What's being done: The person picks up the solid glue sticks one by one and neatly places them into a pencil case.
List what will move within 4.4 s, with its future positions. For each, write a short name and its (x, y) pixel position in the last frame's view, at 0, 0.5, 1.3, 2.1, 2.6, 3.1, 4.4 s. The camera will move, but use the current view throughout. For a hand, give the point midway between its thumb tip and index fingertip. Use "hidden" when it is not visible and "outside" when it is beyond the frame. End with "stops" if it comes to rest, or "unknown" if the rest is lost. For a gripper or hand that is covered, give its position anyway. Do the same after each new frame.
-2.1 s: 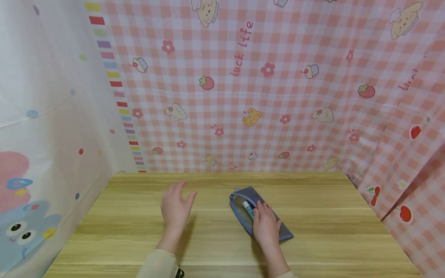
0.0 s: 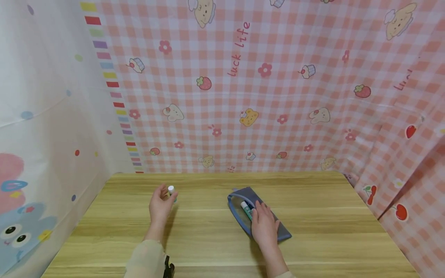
green and white glue stick: (172, 193) (172, 194) (174, 194) (188, 198) (202, 201) (216, 207) (241, 217)
left hand: (172, 187) (173, 188) (176, 190) (188, 191) (201, 193) (215, 198) (237, 207)

